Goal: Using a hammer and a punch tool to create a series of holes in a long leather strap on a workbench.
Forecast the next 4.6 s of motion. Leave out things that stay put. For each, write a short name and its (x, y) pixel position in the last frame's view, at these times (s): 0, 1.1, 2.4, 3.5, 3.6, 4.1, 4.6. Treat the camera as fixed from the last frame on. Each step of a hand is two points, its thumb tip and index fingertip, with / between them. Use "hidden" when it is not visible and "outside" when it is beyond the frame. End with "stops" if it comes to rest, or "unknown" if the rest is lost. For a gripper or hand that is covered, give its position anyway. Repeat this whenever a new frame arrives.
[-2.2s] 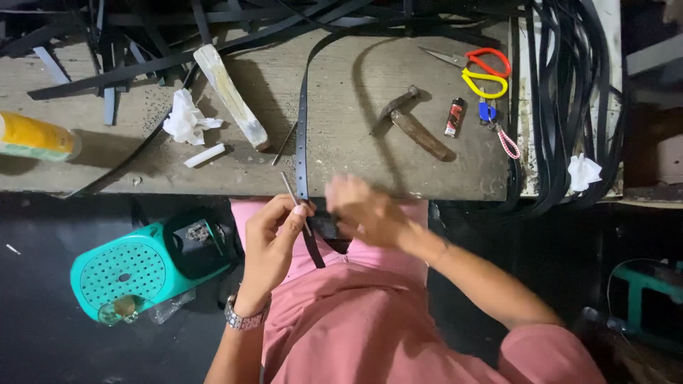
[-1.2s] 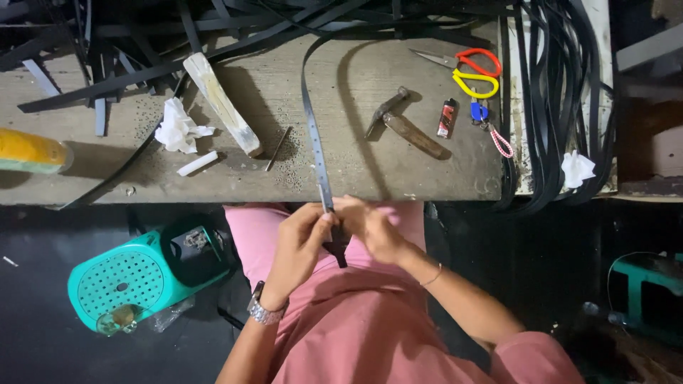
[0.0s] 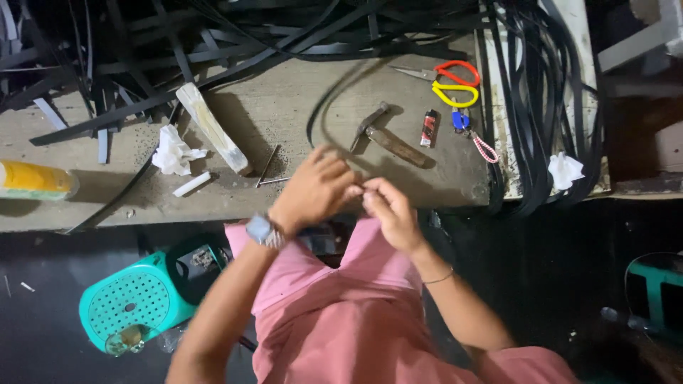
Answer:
black leather strap: (317, 109) outside hidden hidden hidden hidden hidden
black leather strap: hidden hidden (516, 201) (365, 105) (351, 113) (342, 136) (331, 132)
right hand: (369, 196)/(362, 190) outside (508, 209)/(519, 210) (387, 36)/(385, 35) (360, 59)/(356, 55) (335, 119)/(341, 103) (326, 189)/(324, 157)

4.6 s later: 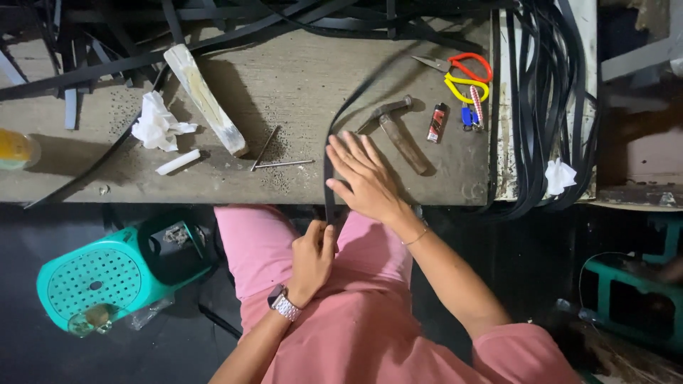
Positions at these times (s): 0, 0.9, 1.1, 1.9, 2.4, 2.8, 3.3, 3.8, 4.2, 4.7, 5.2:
black leather strap: (334, 121) (376, 127) (335, 121) (337, 108) (337, 106) (337, 104) (338, 105) (337, 104) (337, 104) (338, 107) (339, 114)
metal hole punch: (285, 163) (285, 163) (285, 163) (285, 163) (285, 163) (299, 145) (330, 157) (327, 149) (329, 149) (336, 160) (344, 164)
left hand: (329, 229)/(333, 233) (326, 263)/(331, 268) (330, 253)/(337, 246) (336, 231)/(339, 235) (287, 169)/(287, 164) (286, 157)/(287, 149) (333, 156)/(332, 152) (330, 150)/(332, 147) (329, 154)/(333, 150) (341, 171)/(345, 164) (341, 173)/(349, 169)
right hand: (325, 181)/(326, 147) (415, 56)/(403, 77) (355, 59)/(348, 68) (334, 187)/(332, 152) (334, 184)/(335, 148) (334, 186)/(335, 147) (331, 195)/(335, 145) (331, 191)/(334, 145) (331, 193)/(336, 146) (339, 189)/(344, 144) (404, 156)/(412, 151)

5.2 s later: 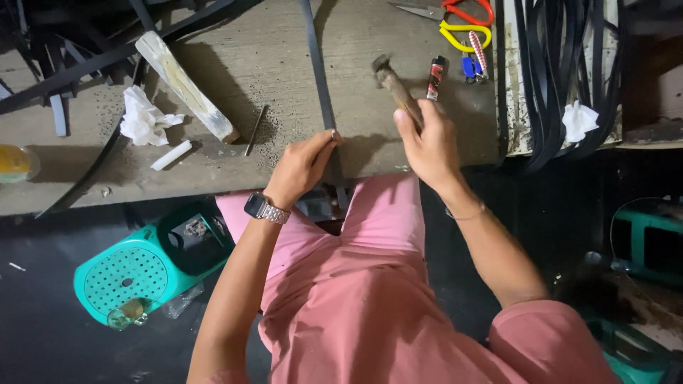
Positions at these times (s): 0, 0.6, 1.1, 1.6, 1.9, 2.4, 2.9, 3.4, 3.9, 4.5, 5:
metal hole punch: (334, 134) (335, 139) (335, 137) (296, 109) (321, 112) (323, 112) (330, 120) (335, 125) (335, 125) (305, 110) (316, 113)
wooden-handled hammer: (401, 96) (373, 138) (387, 99) (393, 101) (393, 101) (393, 101) (390, 96) (387, 125) (399, 91) (387, 92) (387, 92)
left hand: (333, 144)/(340, 139) (333, 146)/(339, 143) (336, 147)/(340, 142) (304, 107)/(313, 111) (323, 112)/(327, 112) (328, 116)/(332, 116) (330, 125)/(336, 124) (327, 128)/(336, 127) (329, 127)/(338, 124) (309, 109)/(315, 110) (323, 116)/(325, 119)
right hand: (398, 117)/(407, 111) (385, 160)/(389, 147) (390, 118)/(388, 103) (333, 161)/(335, 131) (335, 161)/(337, 130) (336, 162)/(334, 128) (395, 115)/(410, 101) (388, 151)/(399, 146) (399, 110)/(409, 98) (331, 153)/(332, 122) (333, 164)/(333, 127)

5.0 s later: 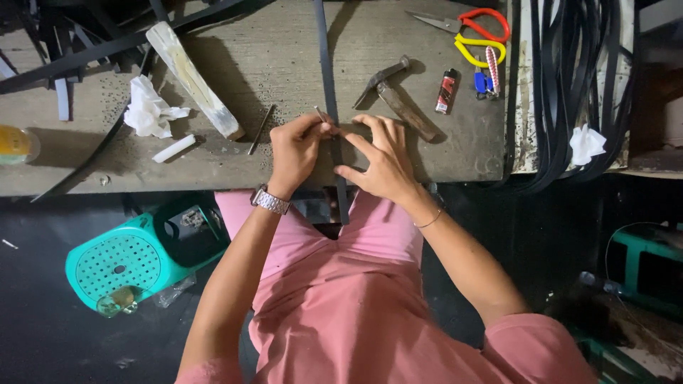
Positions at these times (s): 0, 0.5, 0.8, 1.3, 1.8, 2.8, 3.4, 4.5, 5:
metal hole punch: (323, 118) (326, 120) (330, 122) (339, 128) (338, 134) (316, 109) (324, 108) (336, 119) (338, 119)
wooden-handled hammer: (396, 103) (396, 103) (395, 101) (389, 137) (377, 144) (408, 103) (408, 103) (376, 125) (406, 99)
left hand: (331, 122)/(332, 125) (332, 124)/(335, 124) (332, 128)/(339, 128) (328, 133)/(339, 135) (327, 133)/(337, 140) (323, 109)/(328, 112) (328, 111)/(333, 115) (326, 123)/(336, 129) (328, 123)/(340, 123)
right hand: (337, 170)/(340, 133) (336, 171)/(346, 139) (387, 120)/(401, 97) (389, 158)/(399, 150) (379, 161)/(388, 154) (338, 159)/(342, 132) (337, 160)/(345, 133) (374, 147)/(390, 138) (403, 120)/(416, 112)

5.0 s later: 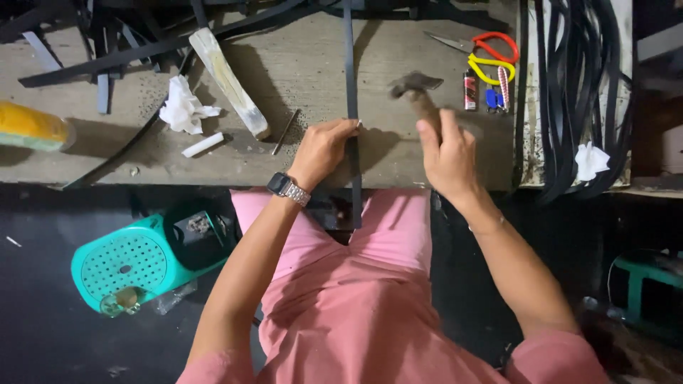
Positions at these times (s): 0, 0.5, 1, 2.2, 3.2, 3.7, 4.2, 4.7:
metal hole punch: (359, 125) (356, 118) (342, 109) (356, 122) (360, 120) (357, 119) (342, 109) (348, 111)
left hand: (349, 128)/(360, 129) (350, 125)/(359, 124) (348, 114)/(351, 117) (348, 125)/(358, 128) (351, 126)/(359, 127) (351, 122)/(356, 124) (349, 112)/(353, 121) (351, 115)/(357, 117)
right hand: (421, 127)/(433, 120) (360, 145)/(367, 136) (356, 158)/(362, 138) (423, 125)/(435, 112) (426, 129)/(434, 133) (354, 148)/(362, 129) (355, 163)/(360, 140) (354, 163)/(362, 144)

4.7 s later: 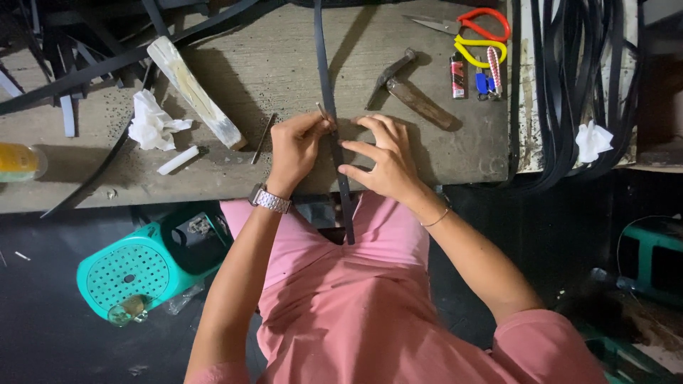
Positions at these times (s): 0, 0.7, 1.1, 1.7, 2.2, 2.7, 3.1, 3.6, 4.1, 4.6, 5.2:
metal hole punch: (324, 115) (325, 115) (335, 120) (336, 125) (337, 121) (329, 127) (315, 113) (323, 115) (326, 118) (333, 127) (337, 130)
wooden-handled hammer: (411, 97) (411, 97) (409, 95) (376, 128) (416, 89) (409, 91) (409, 91) (409, 91) (409, 91) (408, 88) (380, 136)
left hand: (329, 119)/(335, 121) (329, 121)/(333, 119) (330, 127)/(338, 126) (327, 128)/(339, 130) (329, 127)/(338, 128) (328, 123)/(336, 122) (321, 116)/(329, 119) (328, 123)/(334, 120) (330, 125)/(335, 122) (327, 131)/(341, 129) (324, 134)/(335, 138)
right hand: (338, 168)/(344, 147) (339, 167)/(346, 148) (408, 111)/(426, 89) (380, 147)/(393, 135) (410, 111)/(424, 99) (340, 150)/(342, 128) (339, 170)/(339, 140) (337, 171)/(346, 140) (338, 170)/(348, 142) (410, 108)/(423, 90) (388, 157)/(400, 147)

